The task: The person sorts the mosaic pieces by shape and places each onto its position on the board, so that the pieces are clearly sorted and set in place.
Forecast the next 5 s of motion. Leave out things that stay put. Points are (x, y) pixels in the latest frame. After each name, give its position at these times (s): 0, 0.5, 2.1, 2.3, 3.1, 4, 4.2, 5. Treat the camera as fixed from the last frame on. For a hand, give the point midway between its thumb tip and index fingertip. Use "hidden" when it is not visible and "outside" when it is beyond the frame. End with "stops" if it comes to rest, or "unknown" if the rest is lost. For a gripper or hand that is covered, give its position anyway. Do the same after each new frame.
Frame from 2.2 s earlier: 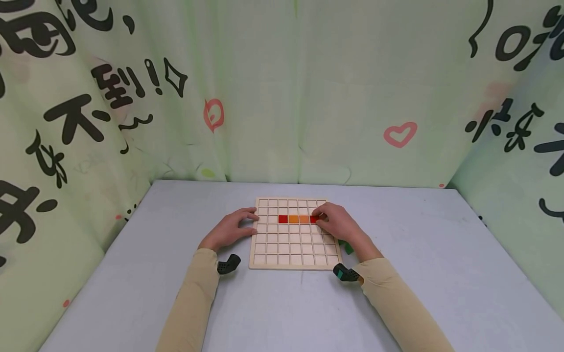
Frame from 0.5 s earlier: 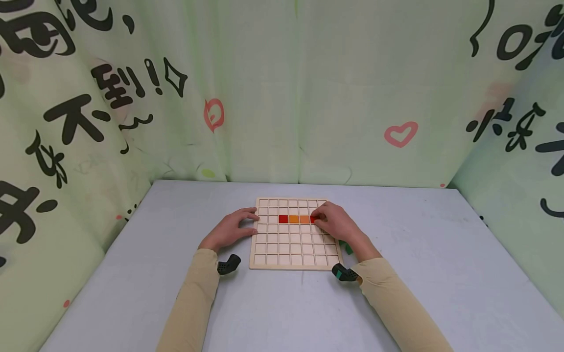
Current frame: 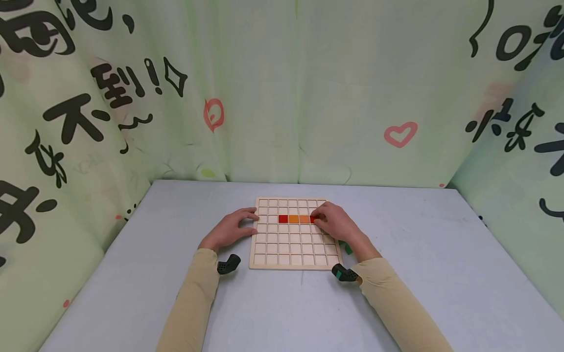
right hand: (320, 218) (320, 218) (358, 242) (355, 246) (361, 244) (353, 247) (351, 249) (358, 247)

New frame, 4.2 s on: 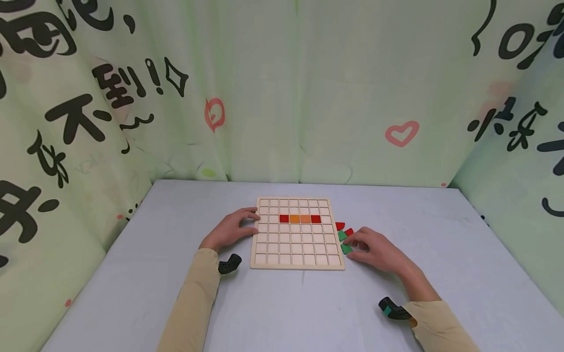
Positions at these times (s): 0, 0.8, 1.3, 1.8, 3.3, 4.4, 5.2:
green quarter-circle tile: (346, 249) (352, 247) (352, 247) (351, 247) (288, 226) (283, 226) (283, 226)
right hand: (352, 248) (359, 247) (358, 248) (357, 247) (294, 227) stops

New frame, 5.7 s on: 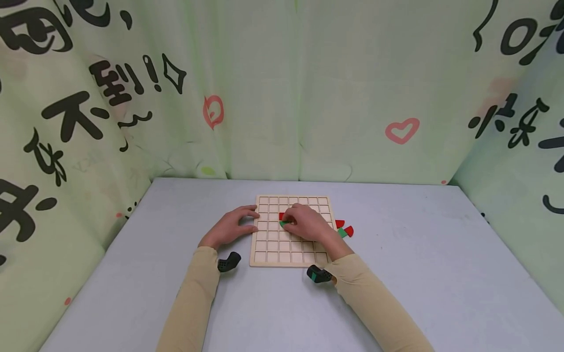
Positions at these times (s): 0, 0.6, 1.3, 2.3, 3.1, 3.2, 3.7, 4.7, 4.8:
green quarter-circle tile: (343, 233) hidden hidden (342, 232) (344, 233) (343, 234) (343, 236) (331, 222) (324, 219)
right hand: (291, 224) (302, 221) (329, 222) (347, 232) (350, 233) (348, 235) (348, 237) (336, 224) (329, 221)

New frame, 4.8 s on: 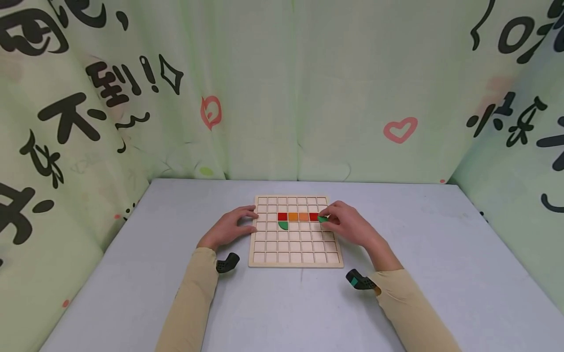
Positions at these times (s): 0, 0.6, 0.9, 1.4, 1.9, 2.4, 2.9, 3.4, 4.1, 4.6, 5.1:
green quarter-circle tile: (323, 219) (295, 222) stops
right hand: (327, 221) (301, 222) (299, 225) (299, 225) (300, 223) (300, 223) (300, 223) (313, 219) (359, 225) (355, 229) (350, 230)

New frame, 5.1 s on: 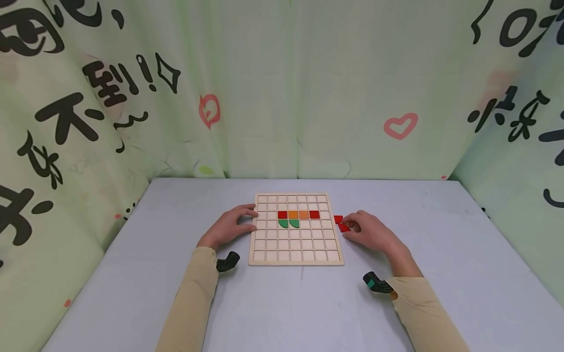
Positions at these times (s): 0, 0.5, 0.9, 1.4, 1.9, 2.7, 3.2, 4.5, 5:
red quarter-circle tile: (344, 228) (344, 227) (346, 232) (346, 231) (345, 229) (347, 228) (345, 228) (325, 221) (310, 223)
right hand: (350, 228) (348, 228) (350, 232) (349, 232) (352, 229) (349, 229) (350, 227) (329, 221) (315, 224)

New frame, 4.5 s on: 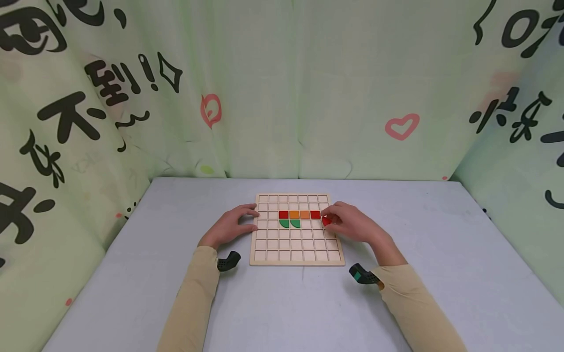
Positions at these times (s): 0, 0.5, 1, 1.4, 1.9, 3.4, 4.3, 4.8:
red quarter-circle tile: (326, 221) (311, 223) stops
right hand: (330, 221) (316, 224) (311, 224) (311, 224) (311, 223) (311, 221) (341, 215) (353, 219)

